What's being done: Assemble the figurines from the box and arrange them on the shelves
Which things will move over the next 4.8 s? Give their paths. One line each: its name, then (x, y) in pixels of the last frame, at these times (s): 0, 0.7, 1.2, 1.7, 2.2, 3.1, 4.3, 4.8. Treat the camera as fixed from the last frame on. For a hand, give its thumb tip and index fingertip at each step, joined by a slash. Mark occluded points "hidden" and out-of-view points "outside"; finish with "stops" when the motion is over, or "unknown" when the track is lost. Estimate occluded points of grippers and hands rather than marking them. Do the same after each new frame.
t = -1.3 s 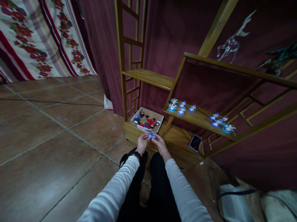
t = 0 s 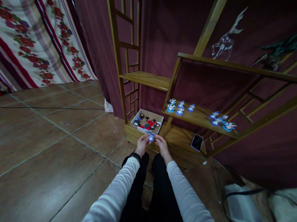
left hand: (150, 137)/(148, 136) (152, 138)/(152, 138) (155, 141)/(153, 138) stops

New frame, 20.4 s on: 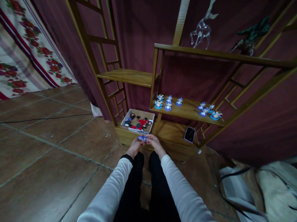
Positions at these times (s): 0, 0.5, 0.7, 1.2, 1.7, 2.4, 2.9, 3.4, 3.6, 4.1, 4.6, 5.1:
small white and purple figurine: (142, 139) (144, 138) (145, 137) (145, 137) (146, 137) (145, 138) (147, 137) (146, 137) (147, 137) (148, 137) (148, 138) (144, 136)

